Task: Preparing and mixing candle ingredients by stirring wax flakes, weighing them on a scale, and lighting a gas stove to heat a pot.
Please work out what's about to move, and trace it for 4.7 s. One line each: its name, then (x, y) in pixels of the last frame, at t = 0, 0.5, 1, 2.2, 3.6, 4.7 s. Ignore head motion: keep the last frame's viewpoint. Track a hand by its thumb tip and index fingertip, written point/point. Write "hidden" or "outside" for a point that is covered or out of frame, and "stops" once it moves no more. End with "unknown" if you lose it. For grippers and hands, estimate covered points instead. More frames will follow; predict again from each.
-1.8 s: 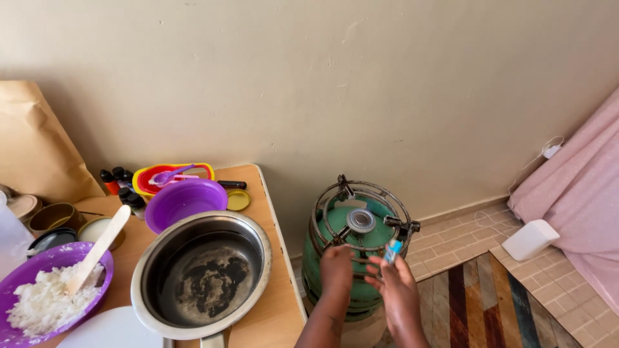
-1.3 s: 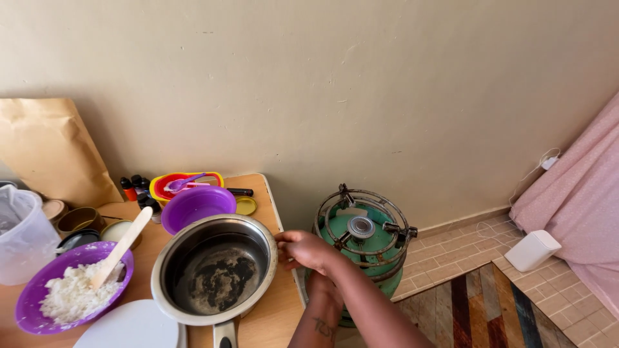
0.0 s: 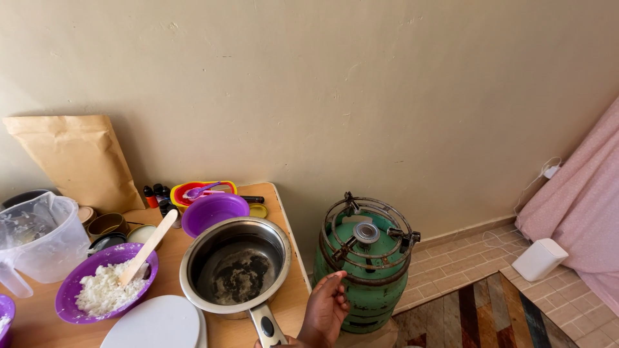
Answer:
steel saucepan: hidden (302, 219) (388, 201) (372, 205) (366, 211) (366, 211)
left hand: (337, 275)/(343, 272) (339, 275)/(355, 268) (392, 248)/(404, 247) (387, 246)/(390, 251) (307, 251)/(326, 270) (358, 252)/(364, 265)

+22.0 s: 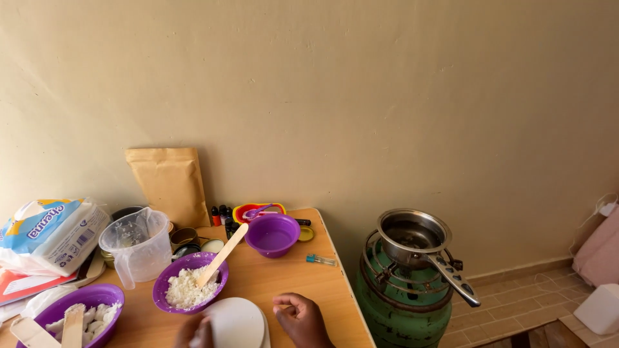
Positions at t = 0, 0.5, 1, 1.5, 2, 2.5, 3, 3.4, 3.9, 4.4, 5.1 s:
white kitchen scale: (235, 326) (269, 326) (258, 329) stops
purple bowl of fine wax flakes: (191, 283) (191, 283) (191, 283) (190, 284) (189, 286) (201, 286) (211, 286) stops
black round lid: (186, 250) (186, 250) (186, 250) (186, 250) (186, 250) (186, 250) (186, 250) (186, 250) (186, 250) (189, 245) (189, 281)
right hand: (276, 309)/(273, 302) (291, 299)/(290, 300) (295, 295)/(291, 300) (295, 298)/(289, 304) (296, 301)/(288, 305) (295, 300)/(288, 304) (294, 300)/(287, 304) (294, 298)/(288, 303) (293, 298)/(286, 303) (294, 298)/(288, 302) (240, 263)/(246, 249)

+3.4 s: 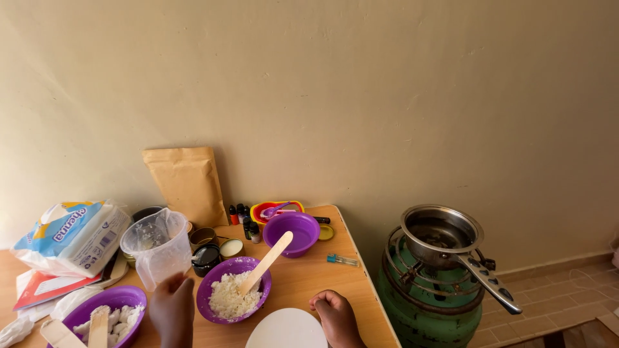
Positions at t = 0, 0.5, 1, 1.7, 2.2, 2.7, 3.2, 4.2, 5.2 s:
wooden stirring stick: (266, 262) (266, 262) (266, 262) (256, 260) (238, 281) (259, 280) (215, 284) (217, 288) (208, 285)
black round lid: (205, 255) (205, 255) (209, 246) (210, 284) (199, 286) (193, 288) (207, 285) stops
left hand: (190, 280)/(184, 274) (219, 260)/(198, 251) (221, 257)/(192, 238) (222, 293)/(201, 277) (197, 292)/(196, 277) (194, 280)/(193, 271) (202, 288)/(200, 266) (208, 286)/(211, 265) (199, 282)/(207, 265)
right hand: (317, 302)/(311, 306) (316, 301)/(309, 307) (317, 301)/(311, 306) (261, 266)/(267, 251) (269, 283)/(257, 284) (287, 278)/(271, 278) (255, 307)/(240, 295) (248, 313)/(234, 300) (245, 313)/(232, 300)

